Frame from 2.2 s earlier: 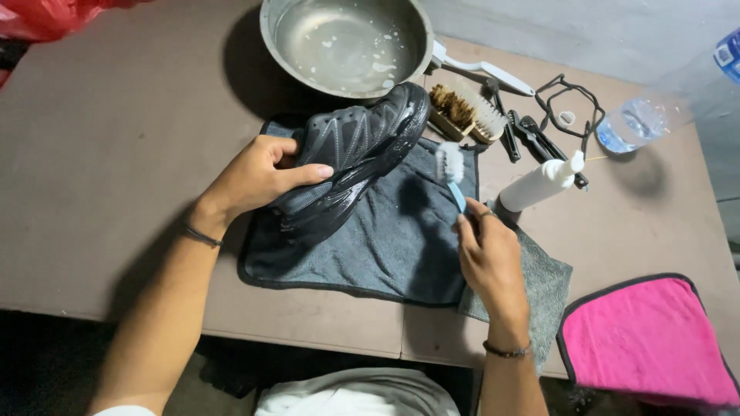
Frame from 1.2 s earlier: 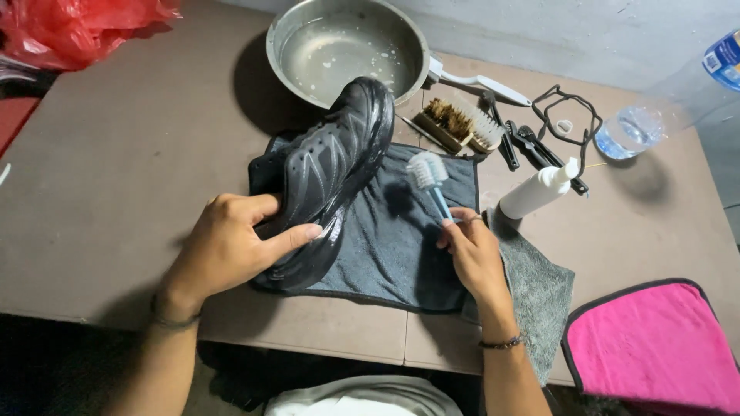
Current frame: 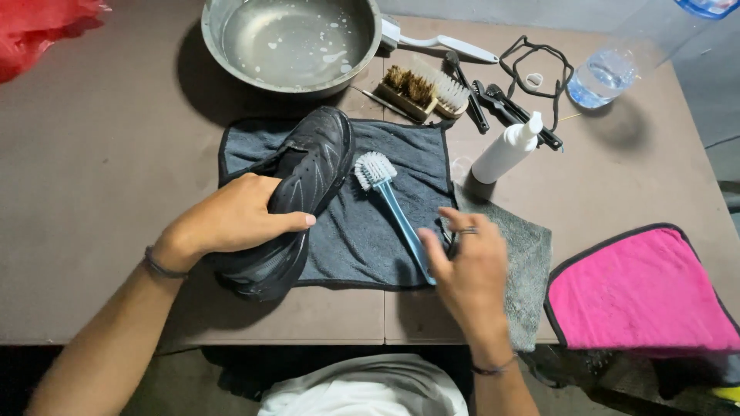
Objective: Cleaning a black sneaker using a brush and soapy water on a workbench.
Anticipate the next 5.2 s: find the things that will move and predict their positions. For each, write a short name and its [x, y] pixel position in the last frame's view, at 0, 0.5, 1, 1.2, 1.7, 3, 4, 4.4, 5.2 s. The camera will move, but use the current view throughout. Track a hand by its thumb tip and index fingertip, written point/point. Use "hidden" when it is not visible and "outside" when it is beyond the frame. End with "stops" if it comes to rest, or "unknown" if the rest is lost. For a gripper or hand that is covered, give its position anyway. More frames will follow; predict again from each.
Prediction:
black sneaker: [289, 202] [283, 198] [297, 192] [296, 192] [300, 195] [302, 192] [296, 198] [293, 190] [292, 192]
blue-handled scrub brush: [397, 211] [457, 207] [450, 132] [447, 110] [448, 123] stops
dark blue-gray towel with pink underside: [353, 220] [353, 220] [353, 220] [353, 220] [353, 220] [348, 207] [343, 210] [358, 184] [352, 203]
left hand: [312, 215]/[293, 220] [307, 205]/[294, 211] [316, 193]/[304, 200] [318, 195]/[316, 194] [322, 209]/[329, 206] [324, 208]/[336, 161] [311, 210]/[324, 176] [315, 201]/[321, 176] [314, 197]/[318, 180]
right hand: [421, 233]/[440, 213] [458, 237]/[468, 230] [455, 161]/[462, 156] [448, 138]/[457, 133] [418, 244]/[468, 216] [366, 154]/[364, 131] [365, 144]/[364, 123] [344, 202]/[335, 182] [346, 246]/[322, 221]

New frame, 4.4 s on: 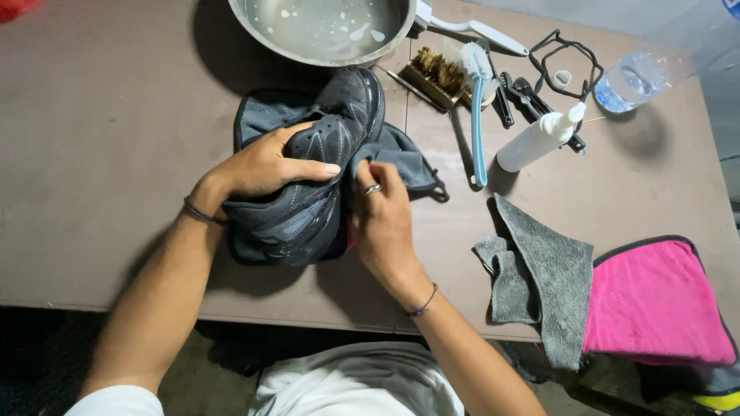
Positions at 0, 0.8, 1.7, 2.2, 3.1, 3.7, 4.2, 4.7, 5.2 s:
dark blue-gray towel with pink underside: [376, 168] [370, 187] [343, 214] [340, 215] [340, 212] [336, 211] [341, 203] [344, 193] [361, 186]
left hand: [335, 180]/[342, 155] [334, 176]/[338, 159] [331, 172]/[332, 159] [335, 177]/[333, 163] [334, 179]/[331, 165] [337, 177]/[327, 168] [323, 174]/[314, 174] [324, 177]/[309, 181] [323, 177]/[315, 184]
right hand: [361, 184]/[353, 162] [360, 230]/[339, 202] [309, 283]/[281, 286] [355, 233]/[342, 219] [333, 256]/[316, 253] [319, 257]/[297, 256] [354, 192]/[340, 178] [354, 213]/[324, 204] [399, 162]/[387, 133]

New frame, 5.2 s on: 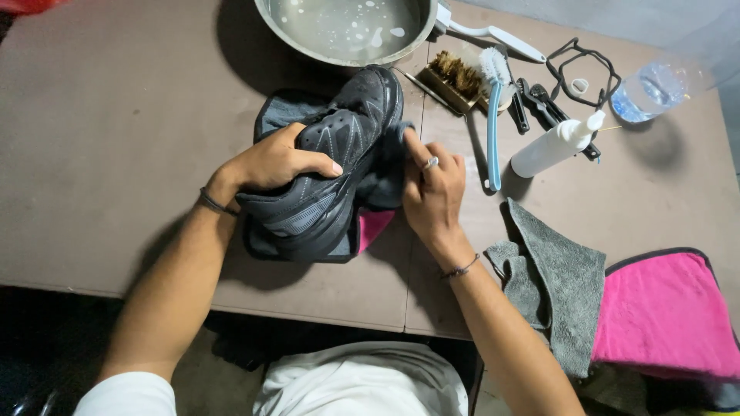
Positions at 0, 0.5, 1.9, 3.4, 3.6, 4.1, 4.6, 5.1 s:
black sneaker: [326, 162] [326, 162] [320, 160] [307, 156] [317, 158] [299, 197] [291, 200] [254, 88]
dark blue-gray towel with pink underside: [379, 183] [376, 186] [361, 194] [373, 193] [372, 188] [386, 210] [380, 217] [358, 196]
left hand: [342, 172]/[333, 179] [341, 172]/[333, 175] [328, 167]/[316, 175] [290, 153]/[316, 155] [315, 162]/[339, 158] [272, 222]/[280, 201] [276, 226]/[278, 200] [256, 85]/[228, 57]
right hand: [416, 161]/[406, 132] [392, 175]/[385, 142] [373, 191]/[355, 169] [397, 192]/[393, 159] [369, 211]/[352, 171] [429, 183]/[440, 144] [433, 175]/[443, 133] [428, 173]/[437, 133]

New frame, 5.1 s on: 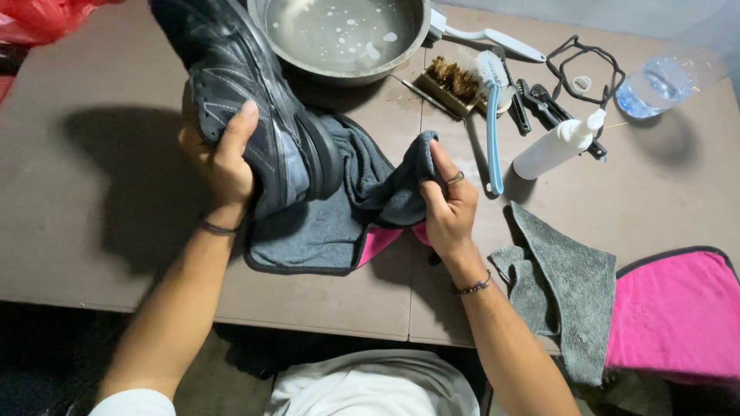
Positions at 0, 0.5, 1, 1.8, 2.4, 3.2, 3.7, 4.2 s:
black sneaker: [249, 104] [236, 100] [296, 75] [350, 103] [359, 178] [331, 152] stops
dark blue-gray towel with pink underside: [347, 208] [343, 207] [362, 215] [362, 215] [362, 215] [393, 222] [369, 232] [388, 207]
left hand: [250, 101]/[222, 75] [226, 100]/[199, 69] [277, 87]/[268, 59] [253, 129]/[315, 108] [280, 183]/[354, 140] [329, 169]/[330, 113] stops
right hand: [426, 180]/[432, 139] [412, 187]/[415, 149] [447, 156]/[479, 136] [412, 199]/[480, 124] [427, 201]/[522, 124] [486, 204]/[478, 188] [401, 187]/[397, 179] [435, 126]/[433, 114]

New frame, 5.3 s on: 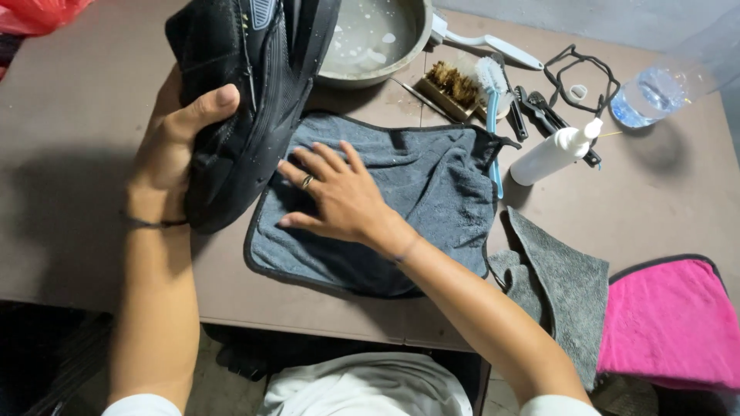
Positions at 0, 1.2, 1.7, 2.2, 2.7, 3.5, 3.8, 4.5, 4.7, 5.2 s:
black sneaker: [249, 92] [333, 151] [347, 175] [339, 168] [342, 182] [340, 180] [340, 182] [331, 156] [327, 147] [324, 145]
blue-handled scrub brush: [493, 118] [493, 118] [496, 115] [531, 34] [391, 42] [385, 13] [403, 16] [449, 23] [414, 18] [464, 28]
left hand: [233, 93]/[234, 52] [354, 169]/[310, 112] [368, 192]/[371, 145] [359, 185]/[349, 150] [363, 197]/[355, 170] [362, 196]/[352, 178] [361, 197]/[351, 174] [333, 159]/[321, 164] [318, 145]/[332, 139] [317, 139]/[317, 148]
right hand: [282, 224]/[279, 163] [344, 267]/[341, 260] [493, 157]/[499, 150] [536, 88]/[535, 48] [406, 38]/[400, 50] [412, 11]/[427, 38] [423, 1]/[425, 1] [434, 12]/[443, 10] [424, 28]/[427, 41] [471, 46]/[469, 22]

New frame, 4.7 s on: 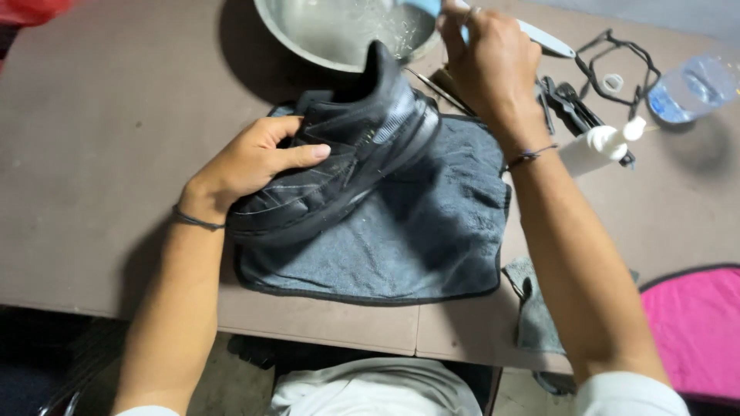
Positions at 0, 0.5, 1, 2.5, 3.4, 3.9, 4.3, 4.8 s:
blue-handled scrub brush: [434, 7] [490, 19] [510, 13] [417, 180] [442, 156] [455, 150] [473, 142] [482, 137]
left hand: [326, 151]/[342, 143] [325, 143]/[325, 153] [328, 143]/[313, 156] [339, 147]/[326, 153] [349, 162]/[332, 166] [354, 158]/[334, 165] [350, 161]/[328, 168] [355, 168]/[333, 174]
right hand: [444, 17]/[446, 31] [497, 39]/[496, 10] [499, 12]/outside [443, 193]/[429, 179] [461, 174]/[453, 150] [473, 171]/[467, 149] [481, 157]/[482, 138] [486, 154]/[489, 135]

